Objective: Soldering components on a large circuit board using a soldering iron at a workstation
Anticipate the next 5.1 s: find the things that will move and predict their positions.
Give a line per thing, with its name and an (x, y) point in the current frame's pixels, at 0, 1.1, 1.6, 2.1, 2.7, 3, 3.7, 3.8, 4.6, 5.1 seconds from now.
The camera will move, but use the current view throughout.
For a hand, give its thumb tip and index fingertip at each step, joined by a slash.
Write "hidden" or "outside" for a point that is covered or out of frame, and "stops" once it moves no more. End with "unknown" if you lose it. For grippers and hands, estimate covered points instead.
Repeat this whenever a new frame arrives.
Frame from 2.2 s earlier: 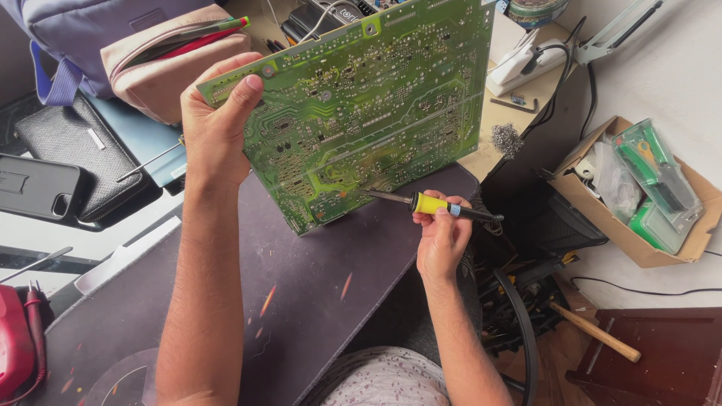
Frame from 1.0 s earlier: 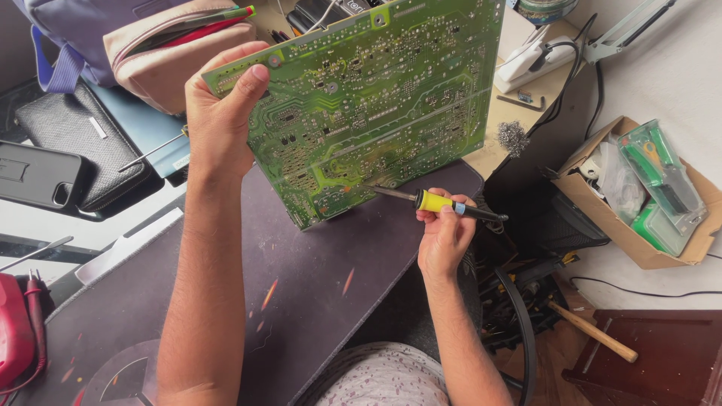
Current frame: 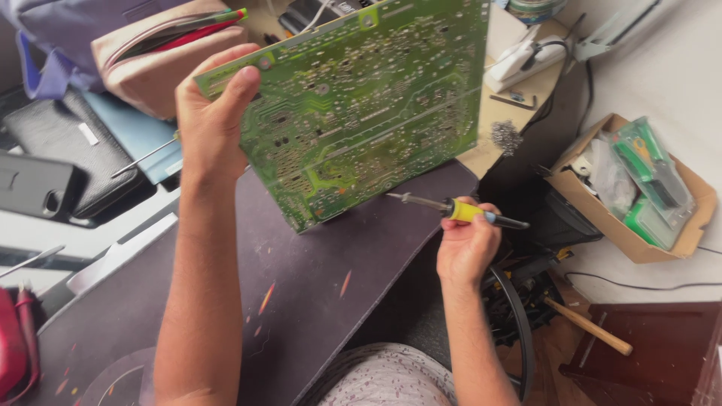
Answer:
soldering iron with yellow grip: (465, 211) (553, 192) (552, 190) (506, 211) (440, 197) stops
right hand: (477, 213)/(479, 209) (563, 198)/(572, 196) (557, 195)/(570, 195) (523, 220)/(523, 209) (450, 204)/(458, 195) stops

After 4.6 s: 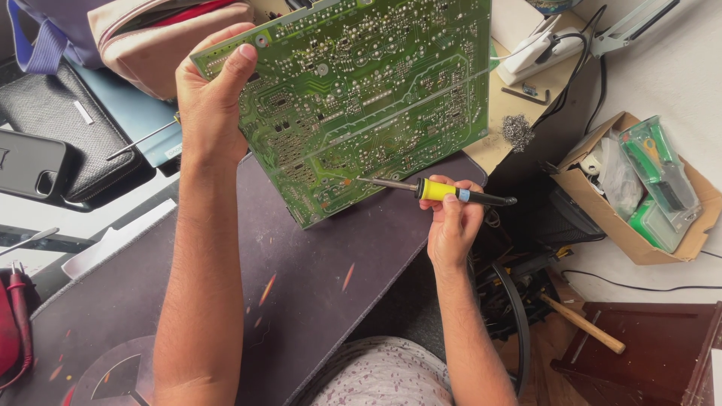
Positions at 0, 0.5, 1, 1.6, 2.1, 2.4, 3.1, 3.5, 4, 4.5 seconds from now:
large green circuit board: (353, 96) (353, 96) (353, 96) (352, 96) (352, 96) (353, 96) (353, 98) (353, 97) (338, 108) (325, 164)
soldering iron with yellow grip: (438, 191) (442, 193) (441, 190) (440, 191) (440, 191) (440, 190) (440, 192) (446, 194) (509, 206) (530, 213)
left hand: (255, 47)/(251, 28) (255, 49)/(252, 29) (255, 48)/(251, 28) (255, 47)/(251, 28) (254, 47)/(251, 28) (255, 47)/(251, 29) (255, 49)/(252, 30) (255, 48)/(252, 30) (233, 52)/(232, 33) (204, 118)/(208, 103)
right hand: (449, 197)/(457, 188) (454, 198)/(462, 190) (453, 198)/(461, 188) (451, 198)/(459, 188) (451, 197)/(459, 188) (452, 197)/(460, 187) (452, 199)/(461, 189) (460, 198)/(465, 191) (530, 209)/(527, 205) (551, 216)/(545, 211)

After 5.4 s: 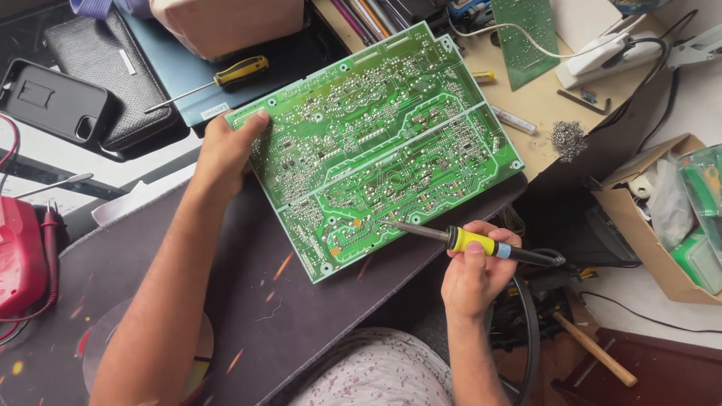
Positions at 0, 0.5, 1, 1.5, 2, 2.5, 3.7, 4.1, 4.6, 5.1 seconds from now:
large green circuit board: (376, 152) (385, 166) (410, 168) stops
soldering iron with yellow grip: (474, 241) (491, 248) (516, 255) (506, 255) (502, 250) (502, 248) (499, 246) (501, 248) (500, 247) (523, 245)
left hand: (270, 114)/(262, 118) (282, 138)/(261, 137) (306, 145)/(286, 145) (302, 151)/(282, 145) stops
right hand: (477, 242)/(496, 238) (490, 244)/(514, 243) (519, 249)/(541, 251) (503, 246)/(530, 250) (499, 240)/(523, 244) (499, 237)/(524, 242) (496, 235)/(518, 239) (497, 236)/(520, 240) (497, 235)/(521, 238) (529, 235)/(544, 236)

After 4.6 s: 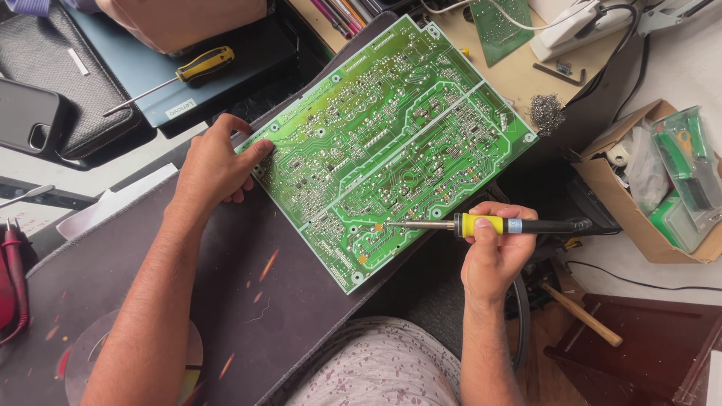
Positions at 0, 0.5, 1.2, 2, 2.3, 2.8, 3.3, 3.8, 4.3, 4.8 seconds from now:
soldering iron with yellow grip: (483, 226) (504, 222) (616, 234) (638, 249) (641, 260) (649, 269) (646, 268) (637, 267) stops
ball of steel wool: (547, 113) (547, 113) (547, 113) (558, 141) (610, 205) (595, 205) (591, 196) (591, 199) (583, 195) (559, 147)
left hand: (269, 144)/(248, 136) (268, 145)/(247, 136) (372, 139)/(367, 130) (544, 128)/(548, 131) (594, 196)/(605, 188) (582, 191)/(593, 187) (582, 174)/(591, 175) (577, 178)/(592, 180) (578, 174)/(581, 176) (536, 72)/(540, 70)
right hand: (480, 214)/(502, 215) (509, 211)/(523, 211) (632, 235)/(634, 243) (642, 248)/(660, 258) (643, 257)/(660, 270) (655, 266)/(672, 281) (640, 265)/(667, 279) (617, 265)/(647, 279) (616, 273)/(643, 284) (620, 269)/(655, 281)

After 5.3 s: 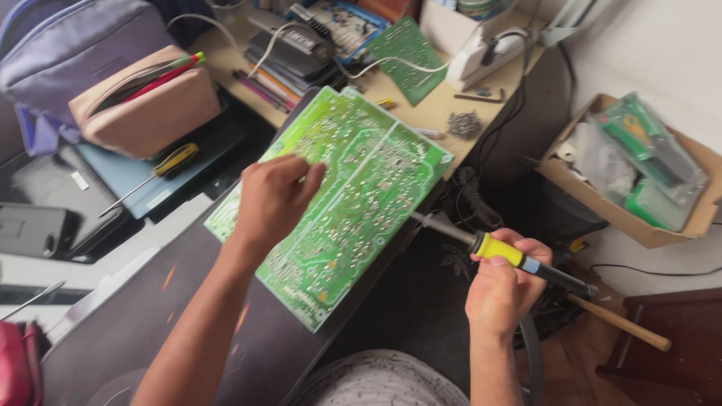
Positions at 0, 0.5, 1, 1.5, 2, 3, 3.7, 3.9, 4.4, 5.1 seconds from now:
soldering iron with yellow grip: (501, 251) (421, 257) (416, 259) (415, 260) (415, 260) (416, 260) (416, 260) (415, 260) (417, 260) (501, 248)
left hand: (320, 164)/(292, 191) (262, 221)/(261, 227) (271, 230)/(269, 239) (269, 229)/(267, 238) (269, 228)/(267, 238) (270, 229)/(267, 238) (270, 229)/(267, 239) (271, 229)/(268, 239) (271, 228)/(268, 239) (277, 224)/(275, 228)
right hand: (494, 258)/(517, 246) (414, 259)/(435, 250) (410, 260)/(430, 253) (408, 260)/(429, 253) (408, 260)/(428, 252) (409, 259)/(430, 253) (409, 260)/(430, 254) (408, 260)/(429, 254) (410, 260)/(430, 254) (501, 249)/(510, 254)

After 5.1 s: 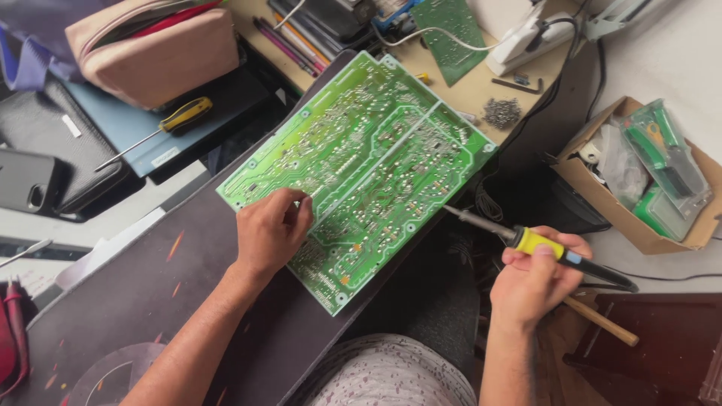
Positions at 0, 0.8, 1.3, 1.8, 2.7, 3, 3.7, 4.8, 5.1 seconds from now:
soldering iron with yellow grip: (540, 246) (609, 264) (610, 273) (624, 284) (628, 287) (622, 283) (542, 262) (456, 244) (453, 242)
ball of steel wool: (502, 113) (565, 176) (601, 212) (592, 207) (577, 197) (554, 119) (504, 105) stops
left hand: (306, 198)/(303, 202) (509, 111)/(509, 109) (588, 214)/(602, 203) (582, 204)/(589, 200) (564, 197)/(569, 193) (539, 125)/(536, 120) (418, 105)/(423, 83) (322, 129)/(317, 108) (323, 126)/(317, 106)
right hand: (540, 247)/(549, 252) (628, 264)/(631, 281) (626, 276)/(620, 278) (640, 283)/(633, 286) (645, 289)/(638, 292) (632, 282)/(631, 286) (528, 264)/(547, 268) (447, 244)/(474, 235) (441, 242)/(469, 233)

